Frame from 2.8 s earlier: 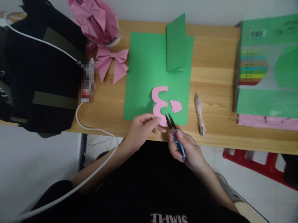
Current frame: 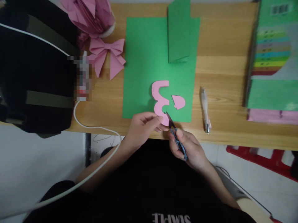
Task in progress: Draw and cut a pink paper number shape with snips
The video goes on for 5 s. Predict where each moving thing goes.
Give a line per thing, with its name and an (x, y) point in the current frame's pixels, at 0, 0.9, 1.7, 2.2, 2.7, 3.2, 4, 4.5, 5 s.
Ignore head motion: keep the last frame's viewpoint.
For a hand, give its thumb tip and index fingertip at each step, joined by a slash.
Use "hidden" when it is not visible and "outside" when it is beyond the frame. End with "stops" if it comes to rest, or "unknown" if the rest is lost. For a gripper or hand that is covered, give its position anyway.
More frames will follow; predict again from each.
blue-handled thread snips: (176, 136) (175, 134) (175, 133) (175, 133) (175, 134) (174, 134) (181, 127) (186, 123) (230, 85)
pink paper number cutout: (160, 102) (161, 102) (162, 101) (161, 101) (160, 101) (160, 102) (158, 100) (151, 95) (151, 95)
left hand: (165, 117)/(165, 123) (164, 117)/(165, 123) (164, 112)/(165, 123) (166, 116)/(165, 123) (169, 117)/(165, 124) (167, 118)/(166, 125) (166, 115)/(166, 120) (144, 119)/(142, 108) (142, 122)/(149, 116)
right hand: (177, 128)/(171, 142) (176, 129)/(172, 145) (175, 128)/(173, 145) (175, 129)/(173, 145) (176, 129)/(173, 145) (175, 128)/(172, 145) (184, 120)/(175, 136) (187, 113)/(175, 126) (219, 89)/(218, 94)

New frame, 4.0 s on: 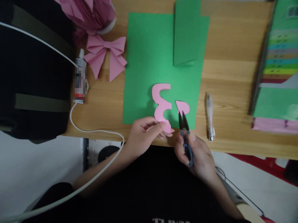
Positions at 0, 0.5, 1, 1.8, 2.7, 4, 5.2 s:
blue-handled thread snips: (186, 139) (191, 133) (238, 92) (228, 92) stops
pink paper number cutout: (162, 107) (151, 101) stops
small rounded pink paper scrap: (183, 107) (183, 107) (183, 107) (183, 107) (185, 114) (171, 116) (191, 126)
left hand: (169, 123)/(169, 128) (146, 126)/(144, 113) (143, 128)/(151, 121) (142, 129)/(150, 122) stops
right hand: (189, 130)/(179, 145) (192, 122)/(178, 133) (226, 96)/(224, 100) (182, 109)/(180, 99) (181, 116)/(187, 111) (171, 116)/(167, 119) (184, 121)/(188, 123)

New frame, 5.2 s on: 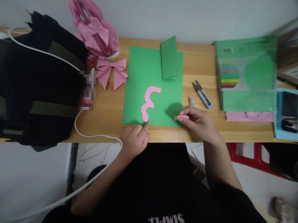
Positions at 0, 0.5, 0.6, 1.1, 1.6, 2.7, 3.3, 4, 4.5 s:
small rounded pink paper scrap: (182, 118) (168, 109) (168, 109) (172, 118) (173, 125) (155, 128) (159, 143) (159, 152) (158, 153)
left hand: (144, 129)/(149, 124) (143, 128)/(150, 125) (143, 129)/(150, 125) (145, 129)/(151, 126) (170, 131)/(172, 120) (159, 130)/(159, 121) (163, 147)/(166, 138) (162, 155)/(165, 148) (159, 154)/(164, 149)
right hand: (176, 116)/(180, 119) (166, 113)/(164, 110) (167, 115)/(164, 109) (173, 115)/(174, 117) (173, 132)/(173, 127) (170, 119)/(172, 121) (169, 104)/(168, 106) (166, 122)/(163, 125) (164, 124)/(163, 127)

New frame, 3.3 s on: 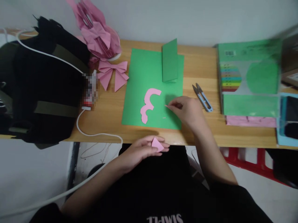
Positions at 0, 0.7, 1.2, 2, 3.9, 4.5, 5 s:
small rounded pink paper scrap: (157, 145) (157, 154) (156, 155) (160, 139) (174, 130) (238, 129) (280, 133)
left hand: (161, 149)/(165, 140) (159, 157)/(163, 150) (157, 155)/(162, 151) (159, 138)/(165, 134) (90, 1)/outside outside (215, 110)/(215, 107)
right hand: (168, 107)/(168, 108) (165, 124)/(162, 127) (163, 126)/(162, 129) (165, 140)/(165, 143) (173, 127)/(175, 132) (243, 125)/(231, 130) (290, 130)/(272, 135)

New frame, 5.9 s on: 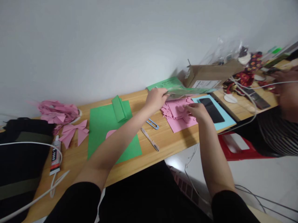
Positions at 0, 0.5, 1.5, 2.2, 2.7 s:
pink paper number cutout: (110, 134) (110, 134) (122, 131) (98, 114) hidden
green pack of colored paper: (175, 89) (173, 101) stops
left hand: (168, 94)/(166, 99) (149, 126)/(153, 120) (109, 149)/(108, 141) (81, 116)/(80, 115) (60, 125)/(58, 124)
right hand: (184, 104)/(185, 107) (162, 144)/(166, 148) (116, 133)/(118, 138) (90, 118)/(92, 116) unknown

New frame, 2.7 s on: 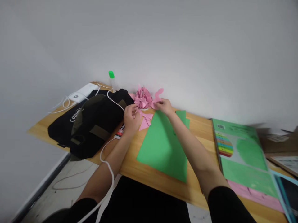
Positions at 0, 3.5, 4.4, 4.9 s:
pink paper number cutout: hidden (170, 146) (179, 155) (180, 159)
left hand: (139, 107)/(137, 105) (170, 131)/(177, 139) (184, 146)/(186, 157) (182, 152)/(180, 151)

